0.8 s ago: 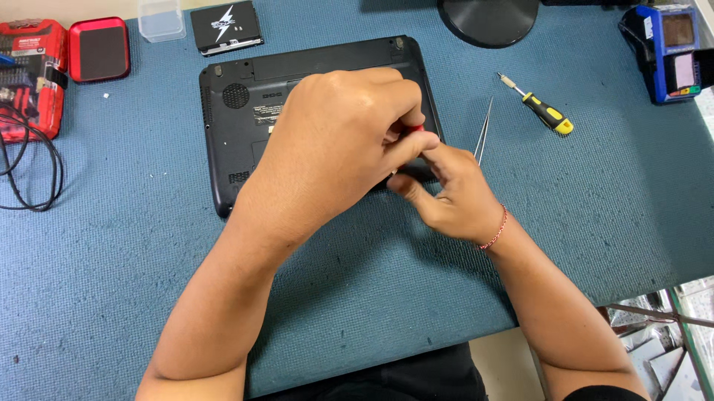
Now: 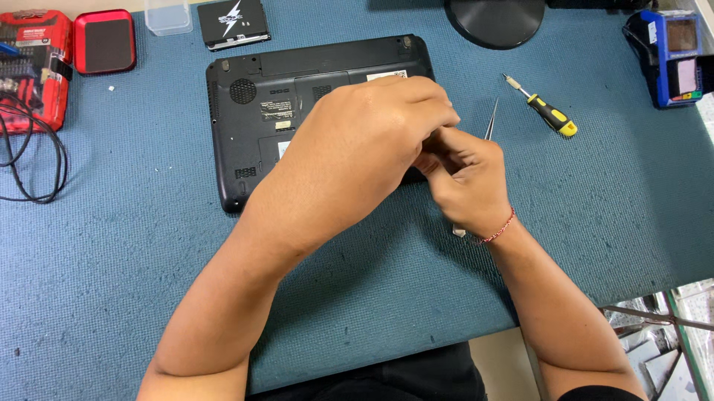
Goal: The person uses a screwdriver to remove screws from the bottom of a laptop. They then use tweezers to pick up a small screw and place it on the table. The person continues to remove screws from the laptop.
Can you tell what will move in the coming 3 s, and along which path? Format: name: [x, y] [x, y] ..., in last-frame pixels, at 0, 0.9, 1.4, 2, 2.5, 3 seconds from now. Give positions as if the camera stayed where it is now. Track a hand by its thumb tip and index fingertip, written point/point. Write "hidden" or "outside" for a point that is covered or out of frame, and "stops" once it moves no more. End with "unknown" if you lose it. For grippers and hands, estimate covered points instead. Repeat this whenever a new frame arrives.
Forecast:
left hand: [413, 138]/[426, 142] [424, 153]/[418, 98] [423, 112]/[406, 127] [436, 128]/[459, 90] [439, 111]/[413, 121] [468, 131]/[412, 92]
right hand: [416, 150]/[431, 168] [416, 153]/[424, 124] [411, 162]/[415, 126] [433, 163]/[424, 165] [402, 173]/[419, 163] [415, 149]/[420, 145]

